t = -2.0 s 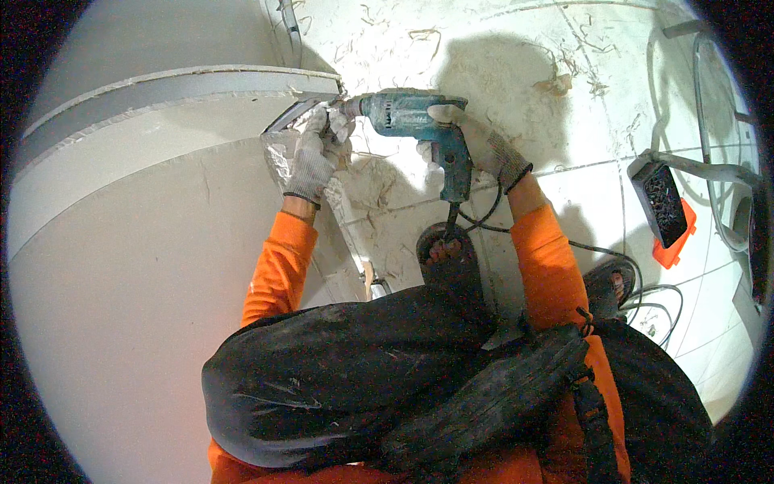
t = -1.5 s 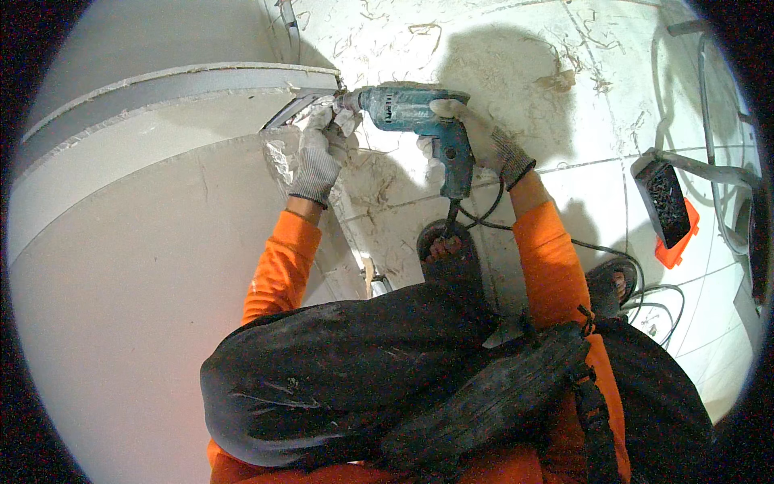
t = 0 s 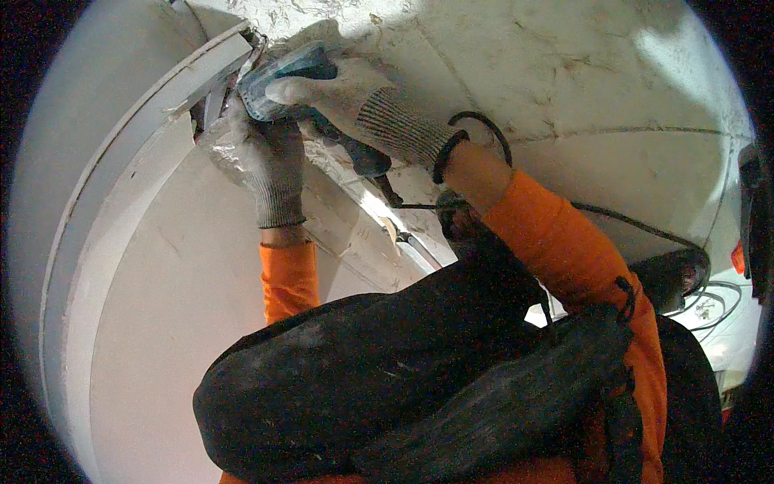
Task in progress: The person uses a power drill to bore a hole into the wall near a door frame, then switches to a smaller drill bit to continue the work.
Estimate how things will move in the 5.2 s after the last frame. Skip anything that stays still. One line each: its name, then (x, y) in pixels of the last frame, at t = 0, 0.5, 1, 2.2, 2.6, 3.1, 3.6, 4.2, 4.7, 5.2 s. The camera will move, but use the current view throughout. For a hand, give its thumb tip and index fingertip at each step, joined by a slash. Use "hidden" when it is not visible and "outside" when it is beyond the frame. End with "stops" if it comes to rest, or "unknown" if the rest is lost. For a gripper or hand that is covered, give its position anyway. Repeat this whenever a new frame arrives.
left hand: (233, 102)/(255, 77) (230, 104)/(252, 79) (228, 105)/(252, 78) (231, 101)/(250, 77) (230, 97)/(255, 71) (244, 89)/(263, 72) (240, 130)/(256, 117) (88, 292)/(44, 284) stops
right hand: (282, 97)/(302, 113) (273, 98)/(284, 92) (268, 88)/(291, 98) (271, 75)/(291, 83) (267, 74)/(290, 104) (293, 68)/(295, 90) (287, 82)/(293, 102) (272, 86)/(278, 96) (274, 66)/(294, 99) (272, 75)/(284, 100)

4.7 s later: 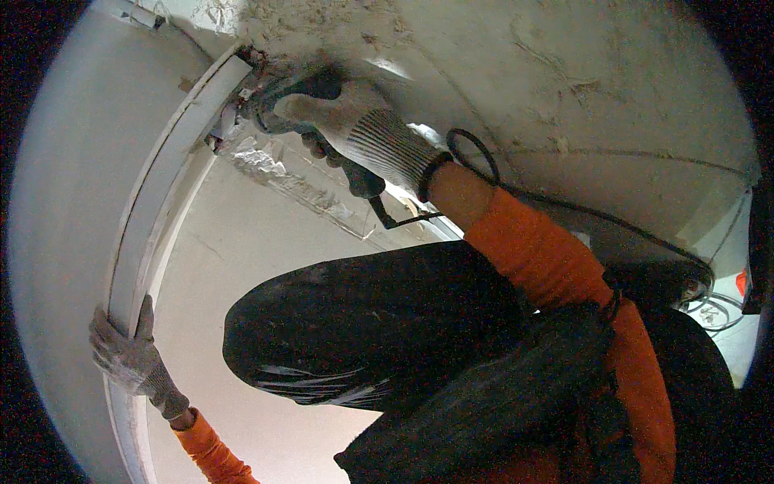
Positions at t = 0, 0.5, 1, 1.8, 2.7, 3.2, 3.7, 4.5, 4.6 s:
teal corded power drill: (298, 99) (299, 96) (299, 95) (297, 96) (297, 96) (292, 96) (318, 120) (303, 128) (307, 122)
left hand: (135, 304)/(98, 309) (136, 302)/(96, 308) (138, 299)/(98, 307) (137, 299)/(97, 307) (137, 297)/(99, 304) (137, 296)/(99, 305) (136, 283)/(98, 287) (125, 277)/(85, 282) (130, 279)/(89, 281)
right hand: (272, 107)/(299, 122) (274, 109)/(292, 121) (273, 103)/(290, 115) (269, 108)/(291, 126) (272, 102)/(290, 116) (267, 114)/(293, 128) (308, 131)/(326, 136) (296, 132)/(313, 135) (296, 127)/(312, 129)

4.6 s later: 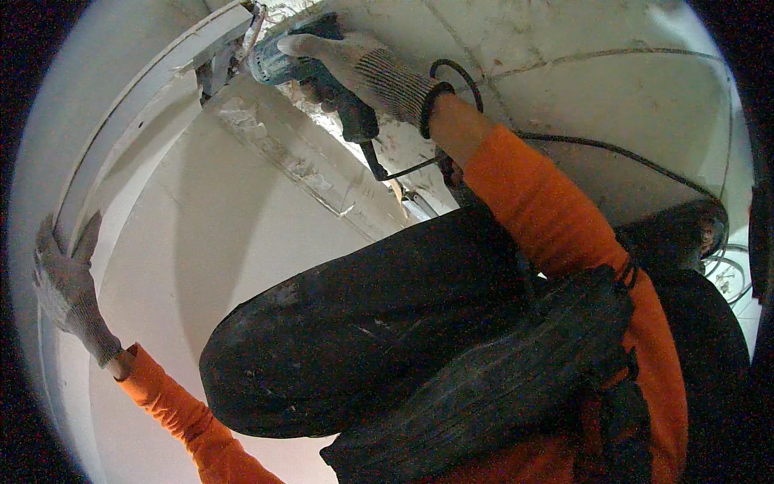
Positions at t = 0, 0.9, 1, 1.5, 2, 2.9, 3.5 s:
teal corded power drill: (298, 54) (287, 54) (286, 53) (285, 53) (282, 49) (285, 56) (284, 64)
left hand: (83, 225)/(45, 217) (82, 222)/(44, 219) (83, 223)/(45, 216) (85, 224)/(47, 221) (86, 231)/(44, 220) (91, 239)/(52, 240) (99, 241)/(57, 238)
right hand: (286, 50)/(301, 70) (279, 45)/(291, 65) (279, 45)/(292, 64) (278, 43)/(288, 65) (279, 16)/(283, 48) (262, 40)/(288, 73) (263, 39)/(278, 66)

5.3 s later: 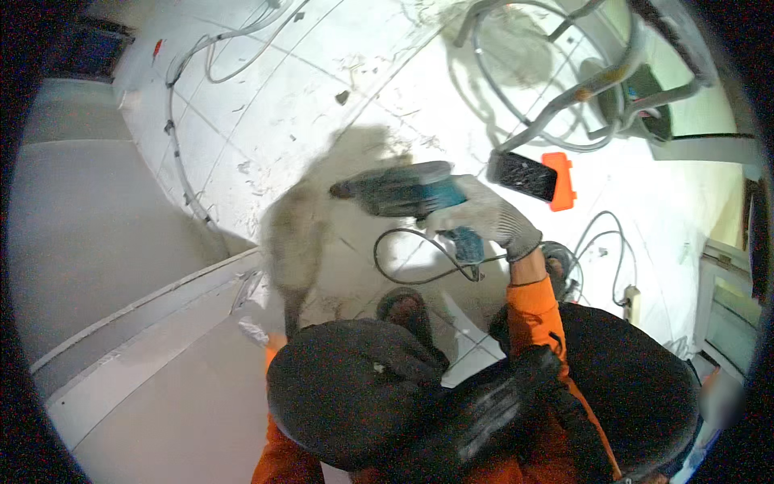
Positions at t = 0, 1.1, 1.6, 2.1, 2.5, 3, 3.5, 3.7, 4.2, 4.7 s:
teal corded power drill: (409, 191) (461, 209) (434, 216) (443, 218) stops
left hand: (263, 216)/(263, 205) (378, 239)/(363, 214) (392, 249)/(379, 224) (410, 240)/(398, 203) (392, 312)/(379, 247) (401, 411)/(398, 350) (414, 466)/(423, 423) (418, 475)/(429, 435) outside/(440, 452) (380, 479)/(384, 427)
right hand: (434, 219)/(424, 203) (481, 223)/(466, 206) (454, 218)/(462, 222) (421, 173)/(425, 129) (463, 396)/(442, 313) (483, 348)/(460, 249) (542, 330)/(520, 204) (580, 423)/(592, 290) (521, 359)/(516, 232) (506, 338)/(501, 212)

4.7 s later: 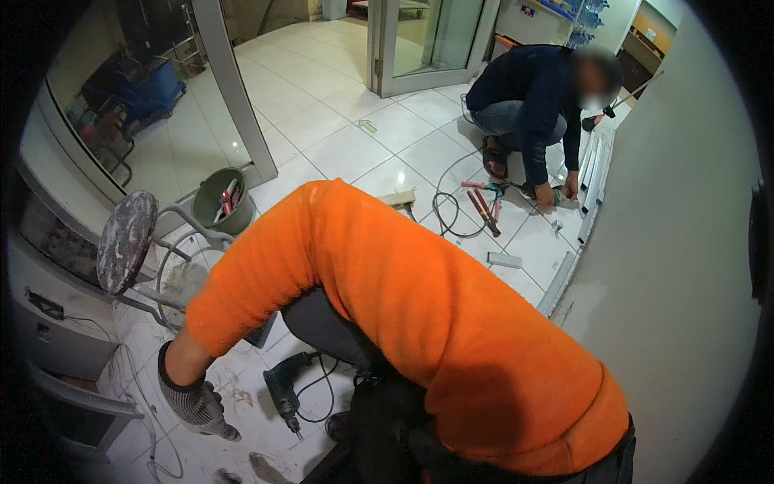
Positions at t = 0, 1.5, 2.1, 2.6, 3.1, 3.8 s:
round paint-stained stool with metal legs: (155, 257) (155, 257) (155, 257) (150, 270) (117, 314) (96, 365)
left hand: (236, 481)/(227, 469) (335, 469)/(310, 462) (311, 437)/(293, 437) (303, 432)/(295, 438) (293, 438)/(284, 443) (236, 429)/(239, 432)
right hand: (217, 422)/(200, 403) (297, 377)/(287, 366) (108, 353)/(100, 327) (146, 217)/(154, 232) (98, 264)/(98, 266) (101, 320)/(117, 323)

